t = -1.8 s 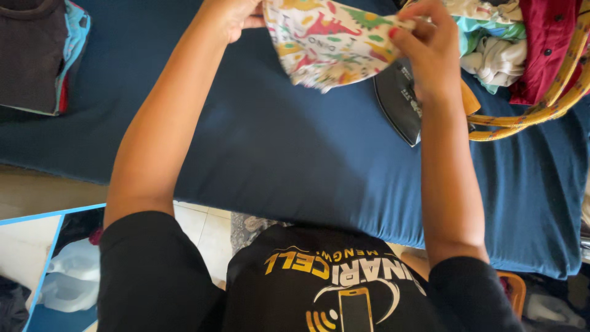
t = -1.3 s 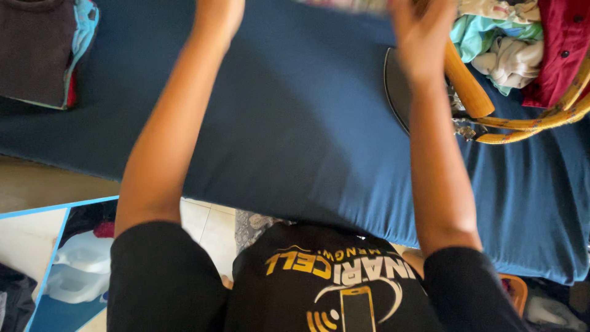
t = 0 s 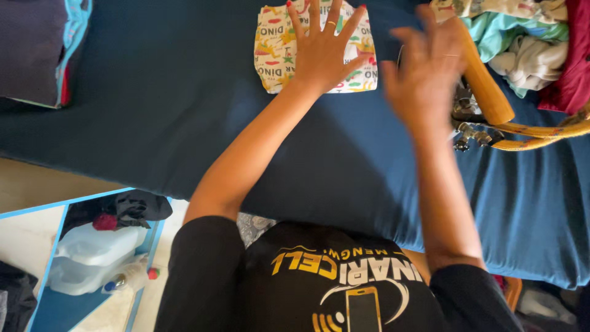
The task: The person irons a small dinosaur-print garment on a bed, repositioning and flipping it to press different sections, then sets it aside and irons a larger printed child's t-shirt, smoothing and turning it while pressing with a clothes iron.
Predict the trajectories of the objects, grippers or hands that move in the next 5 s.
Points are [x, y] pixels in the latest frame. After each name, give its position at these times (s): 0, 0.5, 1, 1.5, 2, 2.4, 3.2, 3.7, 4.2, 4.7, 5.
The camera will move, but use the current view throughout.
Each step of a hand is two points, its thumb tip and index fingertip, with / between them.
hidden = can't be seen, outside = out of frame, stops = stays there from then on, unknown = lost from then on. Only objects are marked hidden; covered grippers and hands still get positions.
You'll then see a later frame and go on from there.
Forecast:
small dinosaur-print garment: [313, 48] [316, 49] [313, 50] [305, 50] [311, 48] [311, 48] [314, 44] [318, 47] [316, 48] [322, 50] [332, 47]
clothes iron with wooden handle: [461, 92] [443, 94] [366, 70] [332, 52] [296, 42] [291, 38] [351, 74] [377, 40] [387, 68] [403, 78] [434, 96]
left hand: [363, 56]/[355, 9] [351, 41]/outside [276, 31]/[249, 13] [269, 30]/[244, 5] [257, 26]/[238, 6] [235, 12]/outside [261, 35]/[270, 10] [260, 42]/[275, 18] [258, 42]/[272, 19] [257, 32]/[268, 11] [332, 92]/[338, 55]
right hand: [393, 68]/[406, 35] [453, 84]/[475, 77] [381, 66]/[405, 57] [364, 39]/[381, 35] [303, 25]/[328, 22] [283, 4]/[312, 1] [357, 60]/[384, 27] outside [399, 43]/[425, 19] [413, 52]/[440, 23] [440, 73]/[475, 42]

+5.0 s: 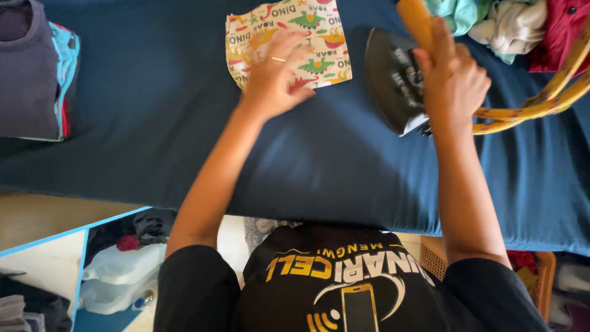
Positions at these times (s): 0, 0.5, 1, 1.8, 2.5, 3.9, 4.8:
small dinosaur-print garment: [289, 44] [275, 54] [358, 56] [286, 31] [287, 50] [279, 51] [286, 48]
clothes iron with wooden handle: [407, 76] [415, 72] [415, 72] [415, 72] [415, 72] [360, 34] [403, 84]
left hand: [307, 89]/[305, 50] [342, 64]/[338, 43] outside [237, 52]/[237, 38] [253, 92]/[245, 73] [313, 66]/[304, 30] [330, 63]/[318, 27]
right hand: [415, 51]/[443, 12] [370, 106]/[376, 99] [326, 135]/[294, 117] [345, 32]/[330, 36] [344, 69]/[353, 67] [368, 10]/outside [410, 63]/[439, 63]

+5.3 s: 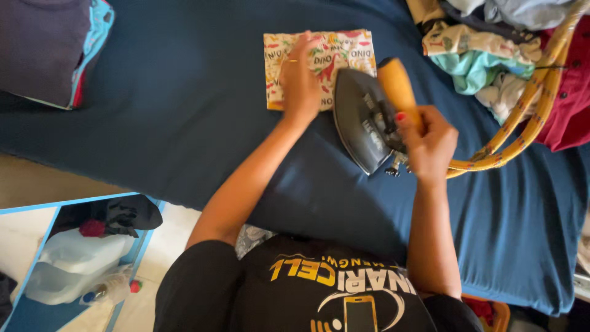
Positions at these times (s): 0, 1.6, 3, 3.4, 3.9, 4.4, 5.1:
clothes iron with wooden handle: [376, 118] [311, 100] [378, 134] [360, 120] [329, 104] [359, 126] [398, 124]
right hand: [402, 117]/[408, 115] [308, 84]/[331, 78] [395, 126]/[417, 129] [369, 104]/[393, 113] [331, 91]/[355, 81] [365, 114]/[392, 113] [411, 106]/[437, 112]

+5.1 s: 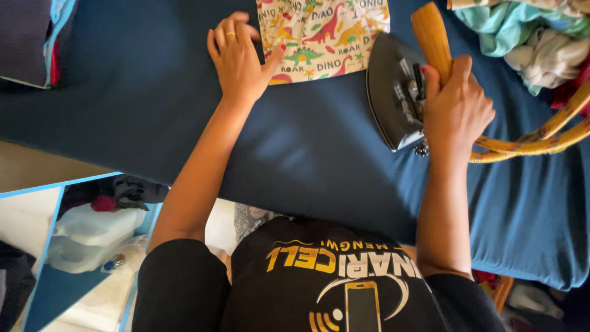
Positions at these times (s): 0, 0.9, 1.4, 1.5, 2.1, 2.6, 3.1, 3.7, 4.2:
small dinosaur-print garment: [323, 37] [279, 27] [270, 28] [274, 30] [281, 38] [278, 36] [280, 27] [291, 22] [299, 19]
clothes iron with wooden handle: [410, 88] [420, 104] [410, 102] [406, 89] [370, 76] [360, 51] [355, 17] [440, 62] [432, 61]
left hand: [278, 51]/[255, 33] [327, 84]/[318, 57] [306, 53]/[304, 54] [313, 68]/[315, 66] [296, 53]/[305, 40] [294, 54]/[304, 17] [298, 45]/[301, 10] [239, 23]/outside [262, 28]/[244, 9]
right hand: [426, 67]/[455, 73] [437, 85]/[464, 90] [437, 92]/[451, 92] [439, 86]/[451, 86] [382, 54]/[405, 50] [365, 25]/[385, 12] outside [459, 24]/[492, 25] [320, 49]/[337, 20]

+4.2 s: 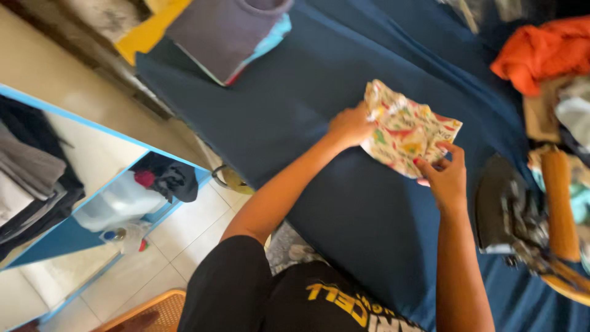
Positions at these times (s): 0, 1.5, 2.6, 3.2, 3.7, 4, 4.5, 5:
small dinosaur-print garment: [408, 131] [231, 48] stops
clothes iron with wooden handle: [521, 210] [521, 210] [513, 289] [537, 292] stops
cream animal-print child's shirt: [573, 168] [573, 168] [578, 192] [481, 192] [436, 176] [458, 190] [428, 175] [437, 161]
left hand: [377, 123]/[367, 105] [299, 123]/[311, 104] [516, 178]/[522, 164] [444, 117]/[435, 124] [379, 172]/[382, 171] [397, 146]/[397, 147] [363, 213]/[384, 189] [370, 188]/[373, 168]
right hand: [418, 158]/[439, 145] [382, 157]/[398, 131] [526, 296]/[544, 278] [474, 245]/[508, 230] [447, 204]/[450, 200] [529, 195]/[528, 198] [424, 232]/[439, 221] [417, 198]/[442, 179]

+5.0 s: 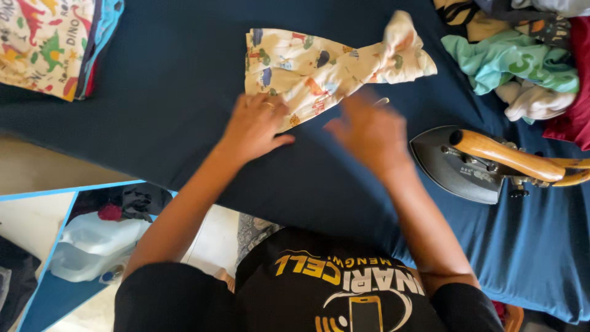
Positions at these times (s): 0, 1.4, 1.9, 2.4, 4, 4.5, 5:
cream animal-print child's shirt: [327, 72] [359, 72] [168, 30] hidden hidden [319, 110] [325, 110]
left hand: [290, 130]/[282, 108] [259, 105]/[246, 86] [67, 28]/[34, 25] [337, 150]/[345, 122] unknown
right hand: [332, 122]/[347, 89] outside unknown

